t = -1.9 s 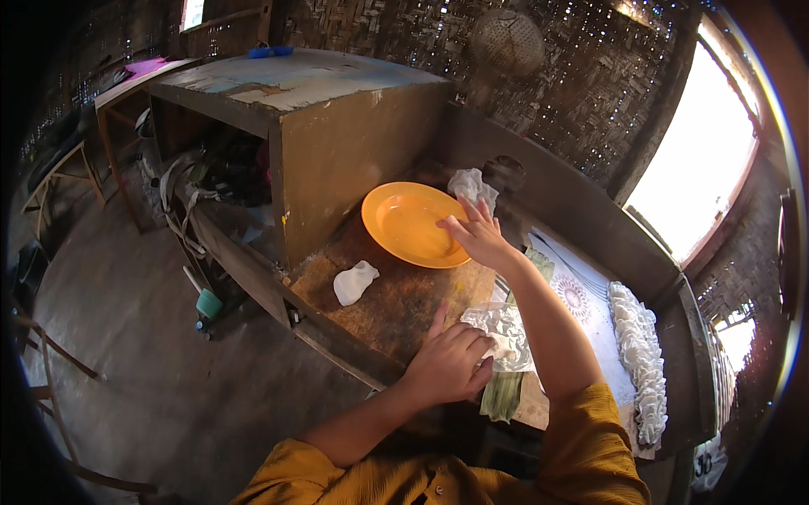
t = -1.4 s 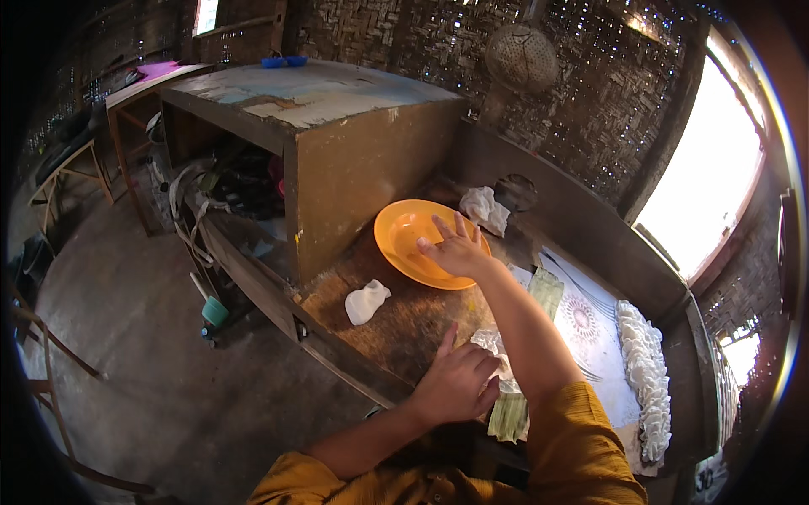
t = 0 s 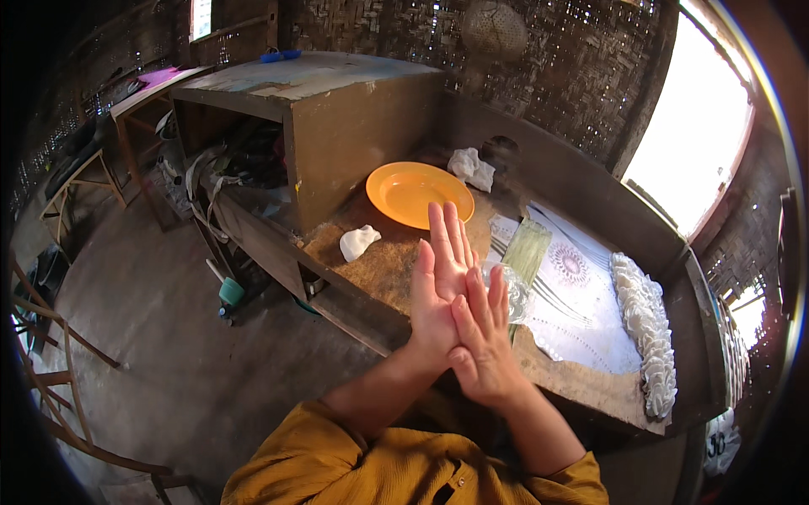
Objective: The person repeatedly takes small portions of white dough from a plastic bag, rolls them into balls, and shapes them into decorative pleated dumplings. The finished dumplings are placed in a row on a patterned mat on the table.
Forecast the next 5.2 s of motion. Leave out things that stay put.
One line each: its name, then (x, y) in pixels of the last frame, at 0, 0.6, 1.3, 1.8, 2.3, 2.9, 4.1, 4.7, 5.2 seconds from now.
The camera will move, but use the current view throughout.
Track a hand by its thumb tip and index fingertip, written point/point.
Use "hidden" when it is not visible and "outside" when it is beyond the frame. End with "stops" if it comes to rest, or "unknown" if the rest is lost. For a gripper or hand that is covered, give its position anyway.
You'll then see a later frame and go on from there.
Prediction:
small white dough lump: (358, 242) (358, 242) (358, 242) (358, 242) (358, 242) (358, 242) (358, 242) (382, 233) (487, 331)
white dumpling dough piece: (486, 298) (486, 298) (486, 298) (486, 298) (486, 298) (486, 298) (486, 298) (531, 275) (511, 311)
left hand: (424, 256)/(450, 208) (507, 347)/(516, 273) (390, 275)/(390, 203) (430, 341)/(419, 257) (311, 285)/(343, 262) (339, 386)/(298, 352) (342, 240)/(328, 208) (385, 236)/(379, 223) (496, 328)/(508, 314)
right hand: (460, 338)/(457, 274) (536, 336)/(534, 240) (418, 458)/(425, 309) (470, 319)/(461, 254) (403, 347)/(357, 314) (397, 361)/(405, 375) (496, 288)/(495, 262) (540, 274)/(530, 262) (512, 299)/(511, 280)

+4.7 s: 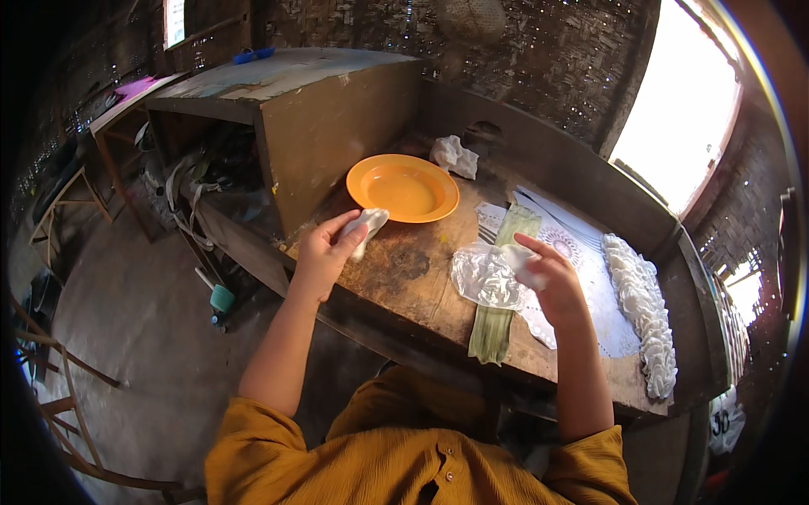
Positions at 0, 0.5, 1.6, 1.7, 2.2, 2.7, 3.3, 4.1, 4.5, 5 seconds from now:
small white dough lump: (365, 230) (480, 325) (367, 223) (340, 214) (326, 223) stops
white dumpling dough piece: (522, 264) (503, 304) (627, 316) (639, 332) (617, 370) (517, 348) (475, 315) (508, 359) (492, 360) (489, 370)
left hand: (368, 233)/(361, 220) (489, 321)/(501, 306) (366, 240)/(356, 213) (345, 225)/(331, 193) (412, 237)/(370, 184) (508, 351)/(506, 252) (442, 267)/(470, 232) (475, 328)/(512, 264) (432, 302)/(463, 243) (441, 301)/(475, 234)
right hand: (531, 262)/(520, 250) (503, 292)/(502, 272) (655, 314)/(632, 279) (652, 325)/(634, 296) (665, 358)/(619, 364) (470, 454)/(522, 347) (591, 380)/(618, 245) (492, 396)/(527, 262) (477, 414)/(507, 284) (446, 446)/(504, 307)

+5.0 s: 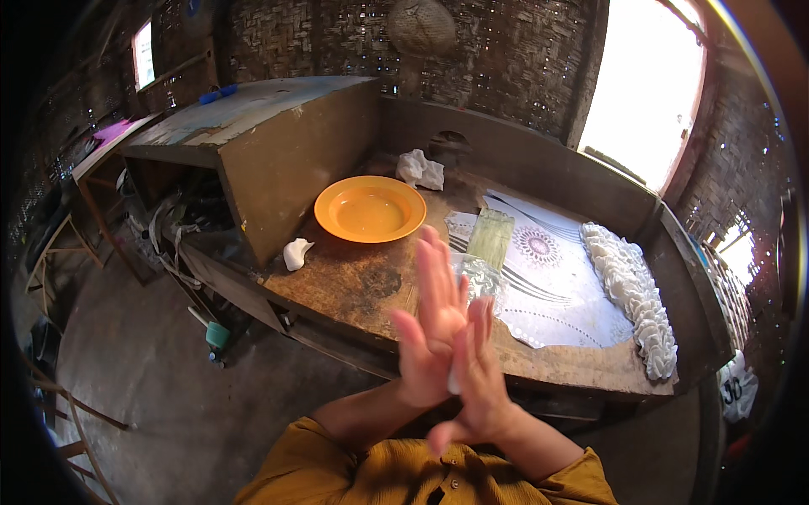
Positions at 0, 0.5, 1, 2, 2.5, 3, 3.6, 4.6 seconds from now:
white dumpling dough piece: (455, 379) (481, 370) (485, 378) (456, 381) (446, 381) (506, 364) (565, 305) (461, 352)
round translucent plastic sheet: (478, 280) (478, 280) (478, 280) (478, 280) (478, 280) (478, 280) (503, 275) (437, 355)
left hand: (398, 317)/(429, 247) (443, 331)/(474, 265) (486, 325)/(503, 292) (474, 291)/(523, 283) (459, 295)/(513, 290) (483, 247)/(471, 223) (501, 241)/(489, 225) (474, 337)/(474, 319)
right hand: (422, 456)/(459, 316) (464, 384)/(487, 262) (494, 351)/(509, 253) (399, 466)/(367, 403) (522, 386)/(495, 269) (503, 369)/(501, 357) (553, 313)/(568, 297) (462, 368)/(458, 327)

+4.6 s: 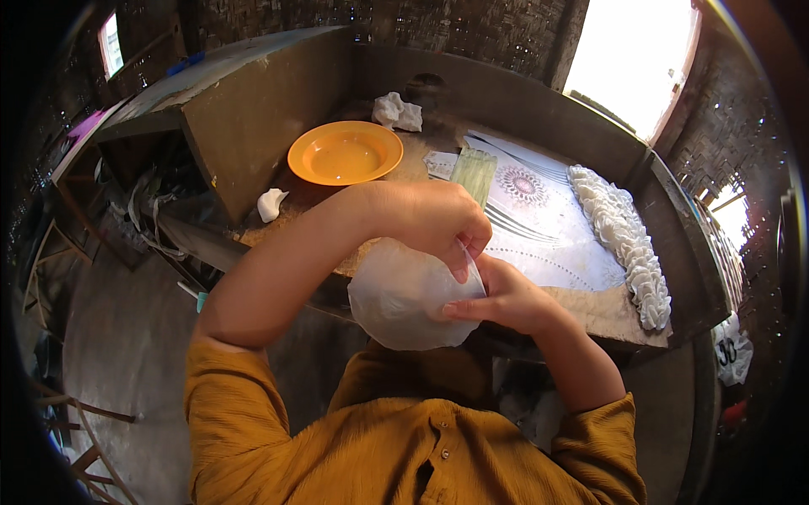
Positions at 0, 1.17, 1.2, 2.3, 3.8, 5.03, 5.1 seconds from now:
white dumpling dough piece: (445, 293) (468, 290) (466, 290) (444, 281) (458, 267) (472, 253) (471, 253)
round translucent plastic sheet: (415, 294) (449, 267) (449, 268) (410, 268) (417, 265) (453, 250) (450, 250)
left hand: (457, 276)/(456, 257) (419, 228)/(413, 219) (421, 228)/(413, 218) (421, 226)/(433, 156) (447, 232)/(455, 147) (456, 326)/(463, 312) (454, 326)/(461, 312)
right hand: (446, 310)/(441, 267) (467, 296)/(463, 272) (465, 297)/(462, 273) (441, 291)/(438, 261) (452, 298)/(449, 241) (465, 264)/(474, 250) (460, 262)/(474, 246)

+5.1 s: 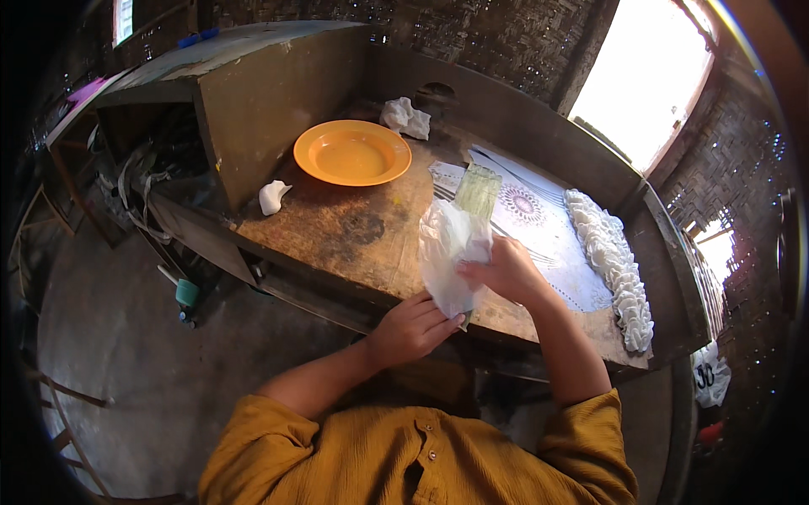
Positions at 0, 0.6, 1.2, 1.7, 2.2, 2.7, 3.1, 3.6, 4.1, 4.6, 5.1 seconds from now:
white dumpling dough piece: (471, 261) (470, 278) (477, 210) (471, 231) (472, 221) (491, 190) (507, 193) (554, 250) (528, 223) (489, 187) (517, 232)
round translucent plastic sheet: (454, 256) (456, 250) (459, 197) (451, 236) (456, 229) (474, 190) (498, 185) (486, 245) (449, 225) stops
left hand: (451, 332)/(459, 318) (454, 331)/(463, 321) (451, 336)/(461, 325) (452, 333)/(461, 321) (452, 336)/(460, 327) (452, 336)/(461, 322) (465, 332)/(456, 272) (440, 236)/(429, 178) (508, 266)/(525, 182) (480, 180)/(468, 161) (497, 233)/(485, 215)
right hand: (461, 269)/(474, 255) (454, 294)/(478, 238) (465, 217)/(496, 196) (456, 238)/(484, 222) (461, 227)/(489, 203) (476, 182)/(499, 170) (504, 162)/(522, 164) (558, 221)/(574, 222) (513, 254)/(518, 229) (479, 295)/(487, 273) (478, 293)/(504, 214)

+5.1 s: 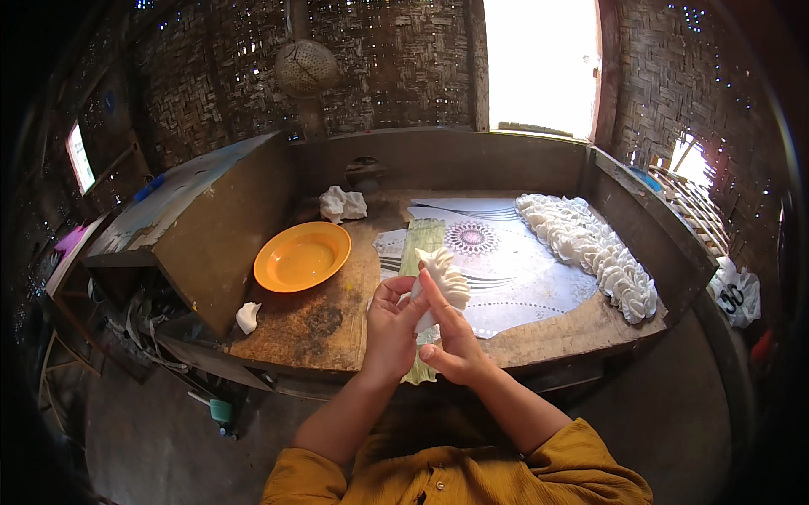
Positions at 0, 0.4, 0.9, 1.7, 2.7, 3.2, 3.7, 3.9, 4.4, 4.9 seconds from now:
white dumpling dough piece: (441, 285) (449, 290) (452, 297) (421, 305) (411, 319) (406, 317) (356, 268) (369, 277) (385, 309) (395, 317)
left hand: (426, 294)/(413, 281) (431, 304)/(416, 288) (433, 310)/(419, 295) (385, 277)/(399, 281) (369, 272)/(420, 295) (357, 276)/(407, 289) (303, 263)/(347, 246) (309, 270)/(351, 252) (314, 286)/(365, 279) (316, 293)/(377, 297)
right hand: (414, 357)/(424, 275) (416, 373)/(433, 283) (435, 357)/(442, 285) (500, 303)/(437, 261) (421, 278)/(410, 262) (422, 288)/(415, 259) (418, 279)/(400, 276) (405, 293)/(386, 292) (411, 293)/(403, 290) (410, 307)/(400, 296)

